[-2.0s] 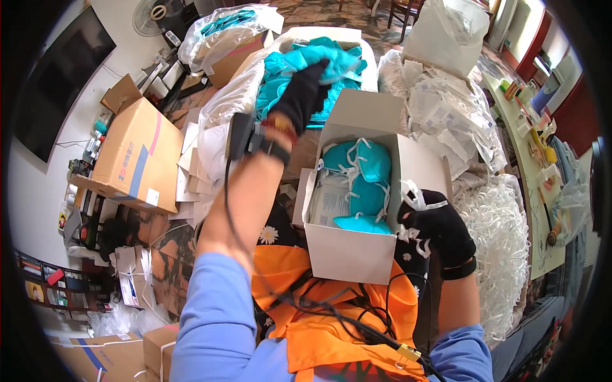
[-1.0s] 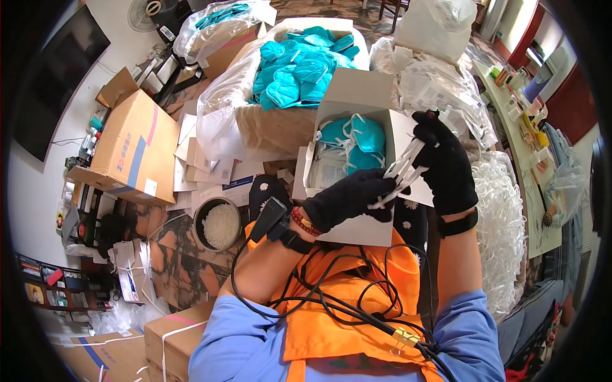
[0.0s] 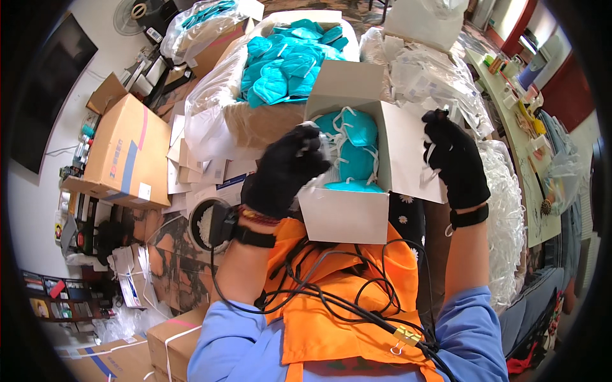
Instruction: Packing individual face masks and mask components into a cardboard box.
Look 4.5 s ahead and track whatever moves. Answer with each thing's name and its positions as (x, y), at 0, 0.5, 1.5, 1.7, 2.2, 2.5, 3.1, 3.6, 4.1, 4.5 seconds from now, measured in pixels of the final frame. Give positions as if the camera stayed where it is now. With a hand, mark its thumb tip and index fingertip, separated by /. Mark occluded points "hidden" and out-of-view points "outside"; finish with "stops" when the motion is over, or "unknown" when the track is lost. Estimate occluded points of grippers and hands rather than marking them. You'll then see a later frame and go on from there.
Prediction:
bunch of white elastic straps: (430, 158) (390, 175) (328, 152) (330, 148) (384, 170) (388, 183) (376, 224) (372, 231) (375, 258) (378, 264)
left hand: (312, 146)/(325, 140) (381, 179)/(383, 183) (300, 140)/(303, 146) (355, 155)/(356, 152) (388, 178)/(381, 177) (380, 198)/(382, 185) (373, 203)/(377, 190) (372, 205)/(367, 214) (372, 217)/(376, 228) (373, 239)/(384, 229)
right hand: (437, 134)/(431, 117) (397, 139)/(386, 136) (423, 118)/(407, 114) (406, 119)/(386, 122) (401, 117)/(381, 123) (415, 118)/(402, 114) (361, 212)/(343, 170) (370, 210)/(362, 224) (375, 227)/(373, 243) (383, 227)/(379, 247)

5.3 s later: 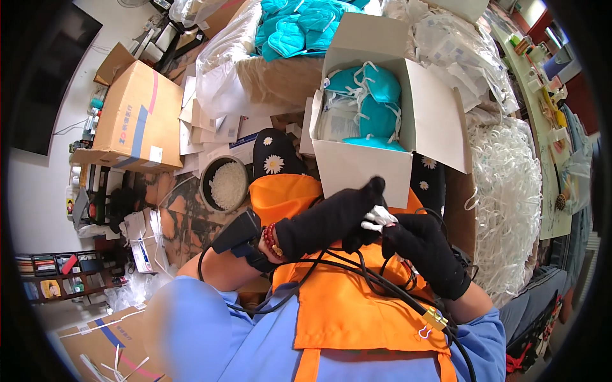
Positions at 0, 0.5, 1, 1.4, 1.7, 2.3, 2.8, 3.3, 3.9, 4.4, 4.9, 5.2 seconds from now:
bunch of white elastic straps: (380, 219) (381, 217) (389, 210) (381, 196) (386, 199) (374, 197) (390, 222) (350, 205) (374, 213) (378, 215) hidden hidden
left hand: (377, 180)/(385, 224) (394, 205)/(387, 191) (374, 203)/(384, 183) (353, 189)/(364, 158) (362, 205)/(377, 171) (376, 194)/(369, 189) (231, 161)/(233, 158) (265, 155)/(263, 140) (355, 210)/(360, 199) (366, 224)/(369, 227) (233, 184)/(235, 178) (202, 181)/(203, 182)
right hand: (386, 231)/(380, 240) (385, 232)/(381, 227) (374, 214)/(376, 200) (405, 197)/(401, 192) (406, 195)/(397, 192) (368, 207)/(372, 199) (389, 231)/(388, 241) (350, 218)/(342, 211) (366, 217)/(361, 217) (388, 203)/(378, 204) (531, 188)/(538, 174) (549, 182)/(554, 172)

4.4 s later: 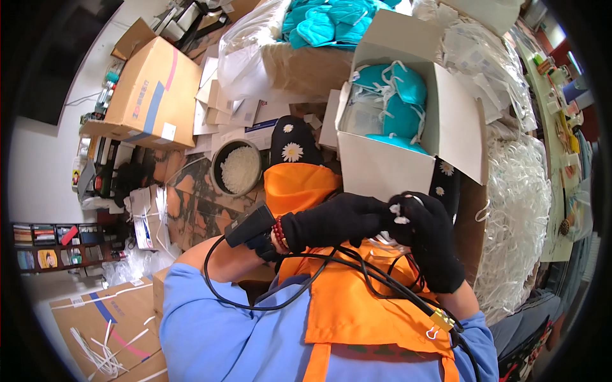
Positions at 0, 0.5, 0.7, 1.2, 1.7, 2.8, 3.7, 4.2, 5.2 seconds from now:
stack of teal folded face masks: (398, 82) (398, 82) (398, 82) (398, 82) (399, 80) (418, 65) (418, 94) (402, 96) (399, 105)
bunch of white elastic straps: hidden hidden hidden hidden hidden (408, 91) (408, 134) (418, 137) (425, 130)
left hand: (383, 224)/(385, 227) (248, 169)/(250, 163) (214, 164)/(215, 165) (252, 128)/(246, 135) (367, 76)/(369, 72) (372, 76)/(377, 63) (407, 119)/(407, 79) (401, 109)/(402, 101) (407, 135)/(405, 142)
right hand: (409, 205)/(398, 205) (541, 208)/(548, 195) (558, 205)/(564, 196) (553, 195)/(561, 197) (412, 110)/(422, 98) (481, 95)/(484, 92) (451, 112)/(457, 105) (447, 92)/(459, 72) (454, 115)/(449, 123)

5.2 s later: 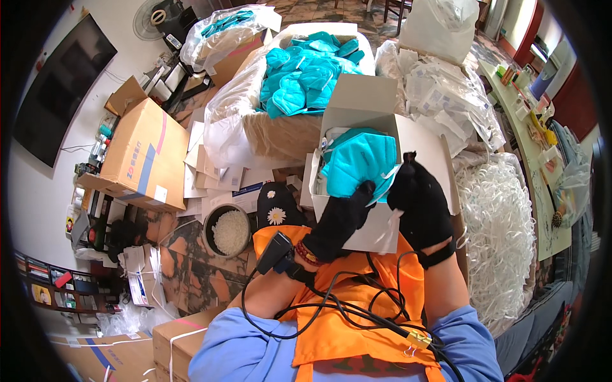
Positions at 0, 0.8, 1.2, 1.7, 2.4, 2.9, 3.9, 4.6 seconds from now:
stack of teal folded face masks: (361, 164) (401, 180) (384, 159) (366, 165) (372, 161) (368, 173) (371, 171) (361, 169)
bunch of white elastic straps: (386, 181) (377, 276) (388, 214) (376, 218) (375, 215) (373, 221) (384, 218) (379, 224)
left hand: (371, 189)/(371, 195) (371, 193)/(376, 218) (358, 188)/(366, 159) (344, 156)/(360, 163) (366, 175)/(369, 196) (376, 180)/(371, 176) (377, 188)/(374, 194) (362, 196)/(360, 186)
right hand: (411, 162)/(406, 171) (382, 187)/(363, 174) (419, 164)/(411, 161) (396, 167)/(389, 171) (409, 163)/(400, 170) (400, 157)/(397, 161) (410, 164)/(410, 169) (380, 213)/(378, 213)

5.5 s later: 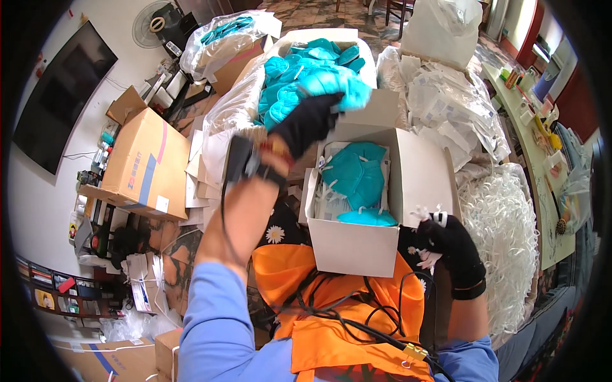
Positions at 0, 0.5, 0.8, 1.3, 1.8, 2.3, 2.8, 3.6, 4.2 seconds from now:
stack of teal folded face masks: (337, 91) (313, 90) (313, 90) hidden hidden hidden hidden hidden hidden
bunch of white elastic straps: (427, 237) (406, 214) (411, 210) (417, 210) (417, 212) (425, 218) (363, 201) (392, 217) (408, 225)
left hand: (342, 98)/(340, 113) (393, 178)/(419, 197) (394, 227)/(406, 216) (402, 229)/(404, 235) (397, 233)/(404, 237) (391, 257)/(392, 257) (394, 238)/(398, 218) (403, 244)/(406, 233) (412, 239)/(420, 235)
right hand: (427, 220)/(423, 233) (435, 171)/(420, 170) (441, 159)/(427, 163) (441, 166)/(428, 166) (448, 162)/(434, 160) (464, 153)/(446, 158) (449, 170)/(442, 158) (454, 172)/(456, 159) (455, 176)/(440, 171)

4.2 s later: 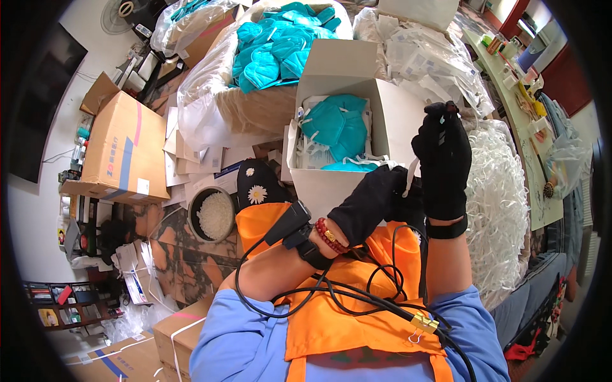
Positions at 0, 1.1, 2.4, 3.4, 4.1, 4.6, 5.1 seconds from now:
bunch of white elastic straps: (400, 170) (373, 203) hidden hidden hidden hidden hidden
stack of teal folded face masks: (337, 123) (337, 123) (337, 123) (342, 134) (342, 127) (354, 104) (362, 99)
left hand: (405, 186)/(412, 183) (366, 208)/(361, 201) (202, 212)/(203, 206) (329, 112)/(333, 109) (334, 115)/(334, 100) (356, 116)/(355, 98) (327, 122)/(331, 113)
right hand: (445, 118)/(430, 112) (370, 224)/(363, 219) (513, 177)/(521, 163) (362, 132)/(358, 119) (352, 99)/(352, 79) (368, 108)/(362, 104) (401, 98)/(401, 90)

